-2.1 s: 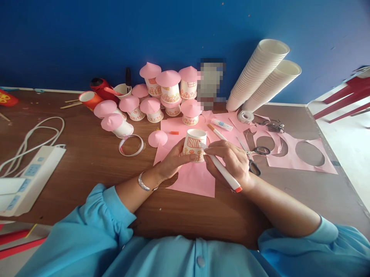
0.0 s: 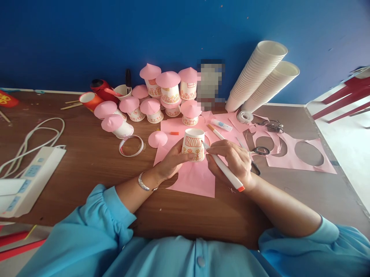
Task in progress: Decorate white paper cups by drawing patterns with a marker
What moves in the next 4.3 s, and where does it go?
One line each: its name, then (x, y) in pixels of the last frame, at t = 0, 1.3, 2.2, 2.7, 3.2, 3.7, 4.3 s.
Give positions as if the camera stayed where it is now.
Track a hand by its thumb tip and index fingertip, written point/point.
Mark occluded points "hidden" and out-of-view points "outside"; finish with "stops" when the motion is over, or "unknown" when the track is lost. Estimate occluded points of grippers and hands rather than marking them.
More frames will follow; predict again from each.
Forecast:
white marker with orange end: (224, 168) (223, 172) (227, 169) (233, 160) (236, 164) (235, 166) (227, 173)
right hand: (211, 154)/(208, 154) (209, 156)/(207, 158) (211, 158)/(211, 153) (217, 154)/(219, 147) (216, 156)/(218, 152) (215, 156)/(214, 154) (210, 162)/(207, 156)

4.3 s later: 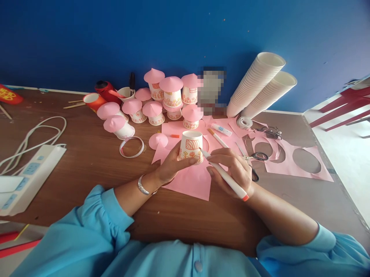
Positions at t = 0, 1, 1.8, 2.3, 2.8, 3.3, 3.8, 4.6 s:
white marker with orange end: (226, 177) (216, 182) (217, 178) (217, 178) (217, 178) (221, 176) (230, 174) (229, 169)
right hand: (210, 166)/(207, 160) (200, 169)/(199, 167) (204, 165)/(202, 163) (204, 165)/(204, 162) (203, 165)/(203, 164) (207, 162)/(207, 163) (215, 162)/(213, 157) (212, 161)/(212, 162)

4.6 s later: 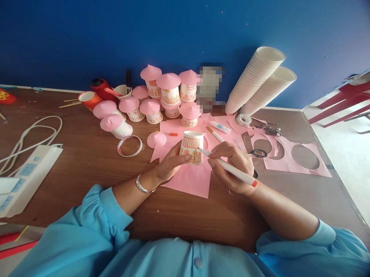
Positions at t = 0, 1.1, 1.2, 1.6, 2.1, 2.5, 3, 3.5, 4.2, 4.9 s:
white marker with orange end: (228, 167) (228, 167) (228, 167) (229, 166) (228, 170) (228, 168) (228, 170) (229, 171) (224, 174) (227, 169)

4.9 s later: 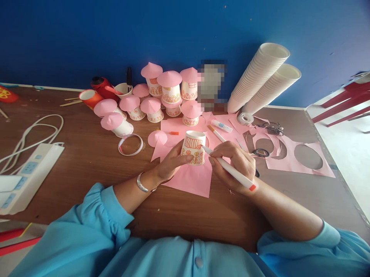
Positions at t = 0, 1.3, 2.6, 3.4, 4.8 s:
white marker with orange end: (229, 168) (224, 175) (225, 178) (219, 178) (225, 169)
right hand: (213, 156)/(213, 160) (208, 160)/(207, 163) (208, 163)/(207, 166) (203, 163)/(202, 165) (211, 153)/(212, 158)

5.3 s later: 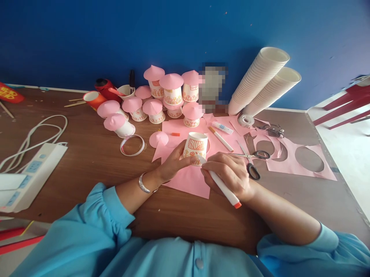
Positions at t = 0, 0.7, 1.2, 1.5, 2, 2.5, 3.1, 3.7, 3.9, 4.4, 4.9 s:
white marker with orange end: (220, 184) (217, 180) (219, 177) (222, 175) (223, 172) (225, 180) (215, 183) (215, 178) (216, 176) (220, 174) (222, 179)
right hand: (205, 167)/(205, 169) (204, 165)/(202, 167) (208, 163)/(204, 163) (209, 160)/(207, 161) (210, 157)/(209, 159) (209, 162)/(208, 164) (202, 167)/(201, 169) (203, 163)/(201, 163) (205, 163)/(202, 161) (208, 159)/(206, 160) (207, 163)/(206, 165)

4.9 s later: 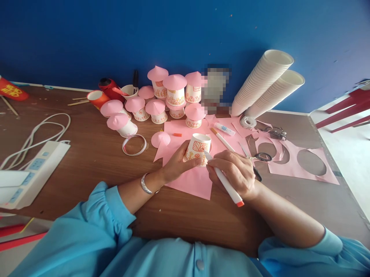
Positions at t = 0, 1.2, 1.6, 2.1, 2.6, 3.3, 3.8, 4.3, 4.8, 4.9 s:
white marker with orange end: (224, 181) (224, 177) (220, 186) (218, 183) (217, 182) (222, 177) (225, 178) (216, 184) stops

